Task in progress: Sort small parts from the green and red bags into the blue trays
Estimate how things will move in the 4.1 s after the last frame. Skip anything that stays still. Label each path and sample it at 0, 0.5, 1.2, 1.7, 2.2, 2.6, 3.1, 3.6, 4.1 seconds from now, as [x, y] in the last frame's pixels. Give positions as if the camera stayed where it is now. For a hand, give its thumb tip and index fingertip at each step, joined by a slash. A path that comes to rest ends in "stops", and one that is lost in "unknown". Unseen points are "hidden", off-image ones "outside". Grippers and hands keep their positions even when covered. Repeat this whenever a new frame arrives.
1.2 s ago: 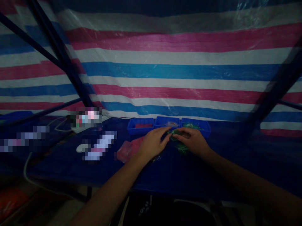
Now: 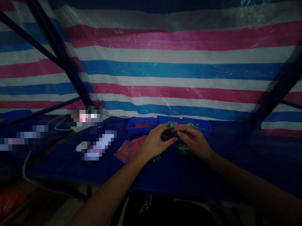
small green plastic bag: [172, 127] [172, 132] [174, 129] [175, 127] [192, 119] [192, 126] stops
left hand: [178, 138]/[176, 131] [173, 136]/[175, 136] [173, 132]/[175, 130] [173, 137]/[174, 136] [169, 135]/[172, 134] [158, 130]/[159, 129] [164, 146]/[163, 139] [164, 137]/[166, 135] [174, 136]/[179, 134]
right hand: [179, 134]/[175, 132] [178, 133]/[177, 127] [178, 135]/[177, 134] [180, 130]/[183, 123] [196, 121]/[192, 118] [198, 122]/[194, 118] [188, 128]/[187, 127] [177, 138]/[174, 136] [173, 144]/[171, 142]

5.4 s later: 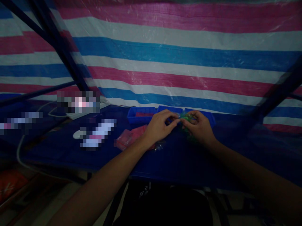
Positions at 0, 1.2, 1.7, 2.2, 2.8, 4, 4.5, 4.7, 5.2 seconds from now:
small green plastic bag: [185, 117] [179, 117] [180, 119] [177, 118] [178, 118] [176, 120] [180, 118] [180, 117] [182, 116]
left hand: [179, 121]/[180, 119] [177, 122]/[176, 112] [177, 122]/[177, 120] [178, 123]/[180, 119] [177, 121]/[177, 117] [179, 125]/[175, 123] [178, 120]/[179, 119] [176, 117]/[177, 118] [178, 119]/[179, 119]
right hand: [182, 120]/[186, 117] [179, 123]/[182, 119] [187, 122]/[180, 119] [185, 120]/[183, 121] [181, 122]/[182, 120] [182, 121]/[178, 121] [179, 125]/[180, 119] [181, 123]/[182, 119] [187, 121]/[183, 119]

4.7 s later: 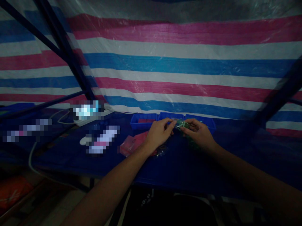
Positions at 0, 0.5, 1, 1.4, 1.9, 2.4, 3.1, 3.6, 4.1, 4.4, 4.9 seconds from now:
small green plastic bag: [181, 124] [183, 122] [178, 126] [179, 126] [187, 117] [193, 121] stops
pile of green plastic bags: [192, 141] [192, 141] [192, 141] [192, 141] [192, 141] [192, 141] [195, 137] [185, 135] [170, 140] [174, 140] [174, 140]
left hand: [177, 124]/[178, 124] [179, 125]/[180, 125] [182, 131]/[181, 130] [178, 129]/[180, 129] [175, 126]/[175, 123] [170, 130]/[165, 132] [173, 132]/[167, 135] [173, 132]/[166, 135] [172, 130]/[170, 132] [183, 135]/[181, 132] [179, 131]/[174, 136]
right hand: [182, 129]/[183, 125] [189, 127]/[184, 125] [183, 127]/[180, 121] [181, 130]/[180, 124] [191, 119]/[194, 115] [192, 122]/[191, 123] [192, 143]/[192, 135] [192, 155]/[179, 146] [181, 141]/[170, 139] [184, 132]/[183, 125] [182, 133]/[181, 127]

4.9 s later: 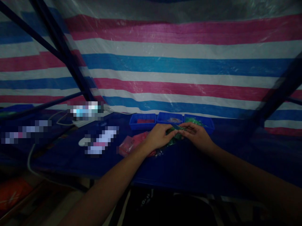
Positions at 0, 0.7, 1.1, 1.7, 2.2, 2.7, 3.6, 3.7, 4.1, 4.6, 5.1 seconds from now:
small green plastic bag: [177, 128] [177, 133] [177, 128] [176, 127] [178, 129] [179, 127] [176, 126] [177, 126] [183, 123] [175, 125] [181, 123]
left hand: [177, 132]/[172, 136] [178, 137]/[184, 133] [178, 130]/[180, 126] [176, 130]/[177, 117] [179, 136]/[184, 126] [178, 130]/[179, 127] [176, 127]/[178, 125] [177, 128]/[179, 121] [178, 128]/[179, 121] [175, 127]/[177, 119] [177, 127]/[177, 118]
right hand: [180, 133]/[179, 127] [183, 128]/[182, 127] [185, 126]/[183, 133] [180, 132]/[181, 130] [184, 127]/[184, 119] [181, 130]/[182, 131] [182, 128]/[182, 128] [180, 130]/[181, 123] [185, 125]/[185, 124] [184, 126]/[182, 124] [185, 125]/[186, 123]

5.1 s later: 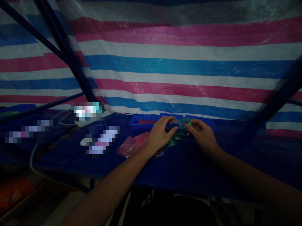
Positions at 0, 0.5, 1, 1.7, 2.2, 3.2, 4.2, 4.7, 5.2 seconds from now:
small green plastic bag: [183, 124] [175, 125] [180, 116] [191, 121] [195, 122] [195, 122] [195, 122] hidden hidden
left hand: [178, 128]/[178, 119] [175, 127]/[177, 122] [173, 127]/[174, 120] [175, 137]/[174, 132] [171, 127]/[172, 127] [179, 131]/[180, 121] [178, 131]/[181, 120] [184, 137]/[183, 127] [179, 130]/[180, 122]
right hand: [186, 125]/[188, 123] [181, 133]/[180, 127] [188, 127]/[182, 118] [188, 126]/[189, 116] [189, 125]/[189, 124] [181, 132]/[183, 126] [182, 132]/[182, 126] [185, 128]/[184, 126] [183, 131]/[183, 128]

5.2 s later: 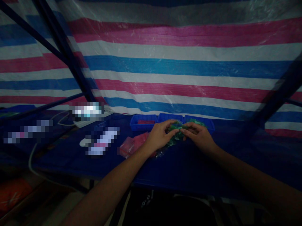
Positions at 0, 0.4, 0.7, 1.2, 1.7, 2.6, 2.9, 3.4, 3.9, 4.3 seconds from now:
small green plastic bag: [178, 127] [179, 129] [177, 127] [183, 125] [177, 127] [180, 126] [199, 115] [193, 122] stops
pile of green plastic bags: [173, 139] [173, 139] [173, 139] [173, 139] [173, 139] [173, 139] [173, 139] [173, 139] [179, 138] [179, 137]
left hand: [178, 130]/[180, 123] [183, 137]/[184, 127] [176, 127]/[174, 129] [180, 131]/[182, 124] [176, 128]/[178, 123] [178, 131]/[178, 120] [179, 142]/[178, 133] [176, 139]/[179, 136] [176, 137]/[177, 139] [179, 136]/[181, 129]
right hand: [182, 131]/[183, 128] [184, 129]/[184, 127] [184, 128]/[185, 125] [185, 128]/[187, 126] [185, 127]/[186, 124] [184, 129]/[184, 126] [200, 117]/[198, 113] unknown

